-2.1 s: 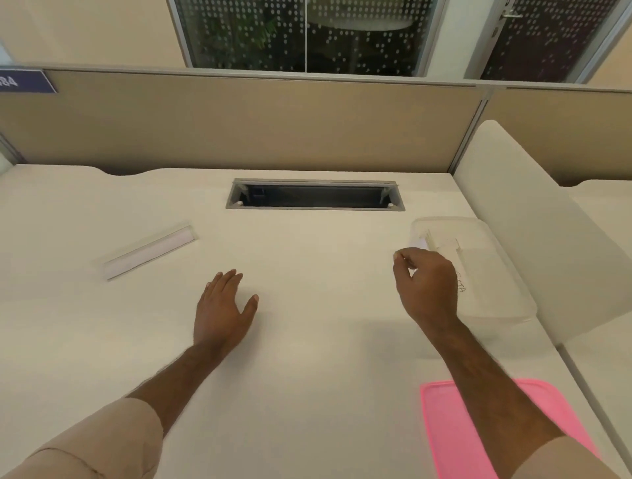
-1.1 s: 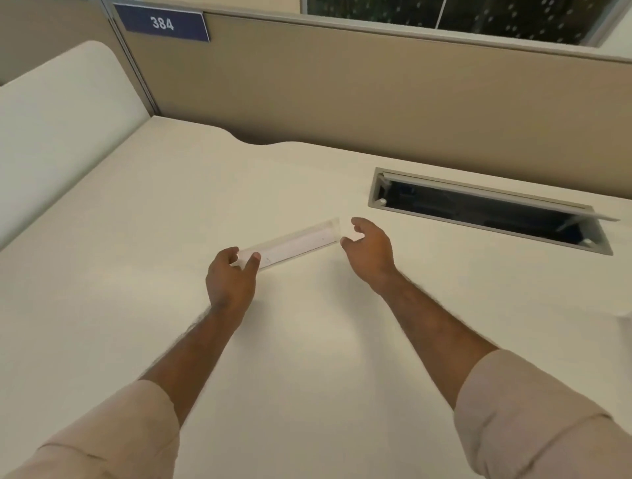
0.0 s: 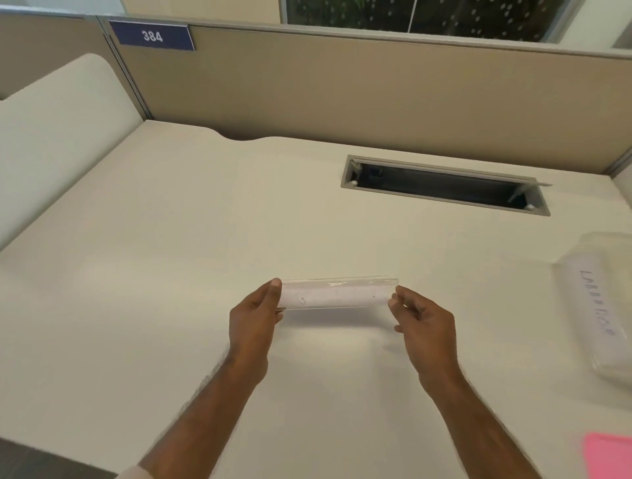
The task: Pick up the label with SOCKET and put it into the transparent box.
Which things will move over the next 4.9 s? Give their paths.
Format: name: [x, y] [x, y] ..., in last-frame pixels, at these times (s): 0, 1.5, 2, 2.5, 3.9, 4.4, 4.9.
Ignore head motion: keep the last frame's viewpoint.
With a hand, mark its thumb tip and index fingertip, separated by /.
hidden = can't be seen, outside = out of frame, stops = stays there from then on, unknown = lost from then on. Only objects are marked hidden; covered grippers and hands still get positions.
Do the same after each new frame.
clear label holder reading SOCKET: [338, 293] [447, 365] [457, 352] [487, 363] [620, 352] outside outside
left hand: [275, 280]/[280, 278] [385, 341]/[384, 314] [407, 385]/[390, 305] [441, 409]/[433, 321] [560, 385]/[559, 306] [474, 319]/[441, 285] [481, 334]/[448, 295]
right hand: [391, 299]/[390, 289] [523, 397]/[529, 350] [562, 410]/[548, 334] [592, 432]/[594, 343] outside outside outside

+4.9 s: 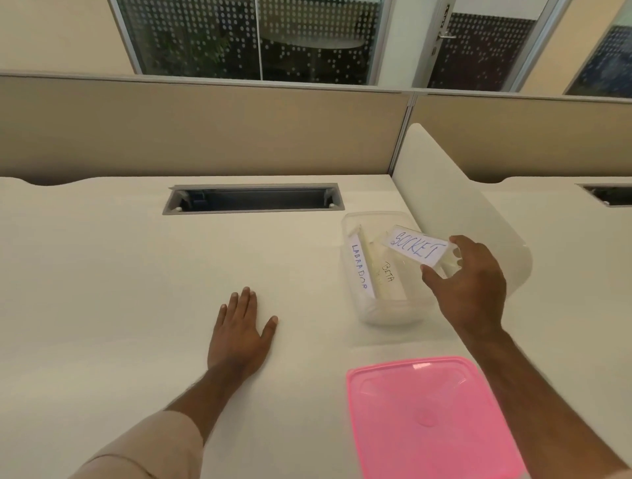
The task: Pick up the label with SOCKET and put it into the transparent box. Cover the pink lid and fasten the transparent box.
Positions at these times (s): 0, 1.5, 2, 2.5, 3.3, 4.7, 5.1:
clear label holder reading SOCKET: [419, 247] [390, 264] [390, 264] [390, 264] [390, 264] hidden hidden
pink plastic lid: [428, 418] [428, 418] [428, 418] [424, 429] [295, 347] [421, 243] [404, 247]
left hand: [272, 315]/[248, 289] [271, 316]/[248, 291] [281, 328]/[272, 319] [339, 397]/[336, 402] [219, 323]/[223, 330] [360, 268]/[366, 256] [357, 255]/[352, 247]
right hand: [426, 269]/[453, 239] [405, 265]/[418, 262] [426, 396]/[423, 388] [423, 412]/[423, 402] [373, 378]/[364, 363] [448, 253]/[454, 234] [420, 251]/[431, 250]

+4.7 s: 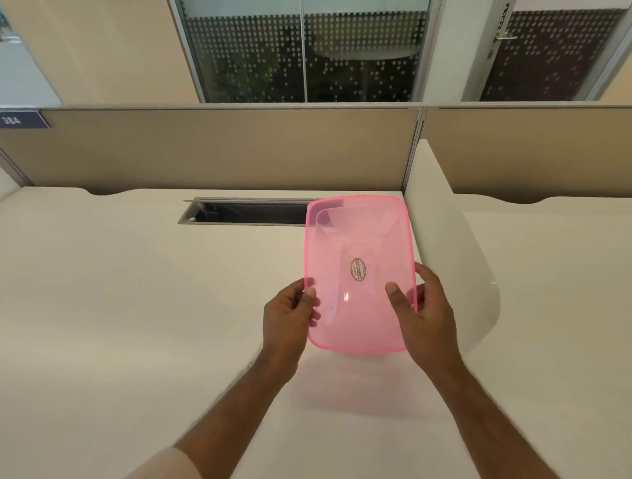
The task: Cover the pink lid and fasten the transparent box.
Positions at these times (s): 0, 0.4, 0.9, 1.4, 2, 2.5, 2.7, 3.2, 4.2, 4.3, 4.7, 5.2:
pink plastic lid: [358, 273] [361, 274] [360, 278] [361, 283] [363, 289] [362, 287] [363, 286] stops
left hand: [307, 291]/[313, 280] [318, 277]/[319, 268] [329, 242]/[311, 233] [340, 227]/[333, 236] [333, 227]/[330, 240] [329, 226]/[325, 243] [330, 226]/[326, 245] [331, 227]/[324, 241] [321, 270]/[305, 288] [321, 269]/[308, 287] [318, 271]/[310, 290] [314, 283]/[305, 303]
right hand: [390, 285]/[409, 265] [384, 278]/[404, 278] [387, 266]/[403, 262] [381, 232]/[402, 246] [390, 226]/[395, 244] [394, 224]/[401, 242] [398, 247]/[405, 268] [410, 276]/[409, 304] [411, 277]/[414, 297] stops

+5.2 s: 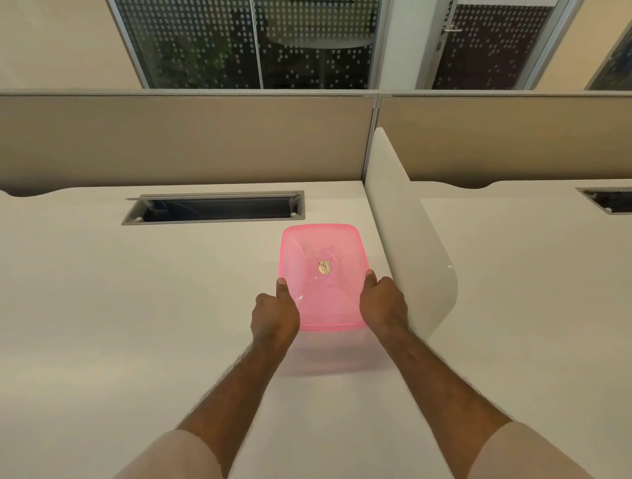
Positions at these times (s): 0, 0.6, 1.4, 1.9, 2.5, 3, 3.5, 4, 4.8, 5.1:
left hand: [276, 279]/[269, 301] [281, 279]/[270, 299] [286, 284]/[279, 327] [278, 273]/[270, 289] [279, 267]/[269, 287] [288, 268]/[276, 275] [289, 267]/[279, 275] [272, 279]/[270, 286] [279, 263]/[278, 268] [300, 222]/[294, 233]
right hand: [373, 270]/[377, 287] [357, 279]/[374, 289] [359, 281]/[376, 289] [359, 282]/[375, 292] [354, 269]/[373, 278] [344, 238]/[368, 251] [329, 214]/[354, 226] [263, 263]/[281, 273] [334, 219]/[357, 230] [331, 219]/[354, 233]

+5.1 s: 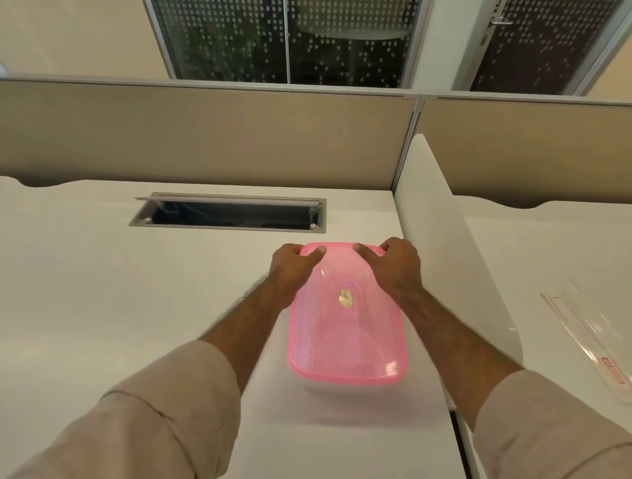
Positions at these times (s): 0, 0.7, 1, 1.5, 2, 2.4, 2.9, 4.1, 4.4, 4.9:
left hand: [321, 244]/[312, 254] [325, 241]/[310, 234] [325, 234]/[315, 234] [314, 242]/[305, 241] [304, 253]/[297, 243] [303, 255]/[305, 255] [310, 238]/[313, 245] [290, 292]/[284, 312] [290, 294]/[283, 314] [286, 302]/[288, 321]
right hand: [356, 242]/[382, 260] [356, 234]/[380, 250] [363, 227]/[388, 243] [391, 230]/[389, 246] [383, 229]/[381, 244] [378, 238]/[388, 262] [385, 237]/[393, 254] [402, 297]/[403, 316] stops

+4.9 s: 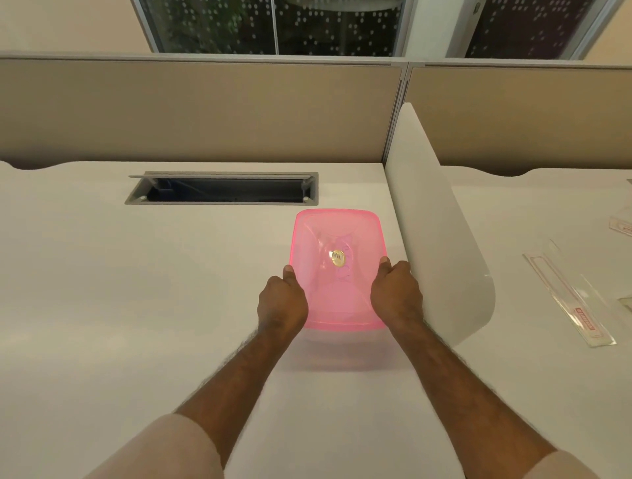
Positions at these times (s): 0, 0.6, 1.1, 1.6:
left hand: [282, 264]/[285, 284] [285, 266]/[280, 280] [297, 216]/[283, 222] [295, 226]/[289, 224]
right hand: [388, 257]/[393, 272] [389, 257]/[394, 271] [381, 245]/[394, 250] [374, 202]/[379, 225]

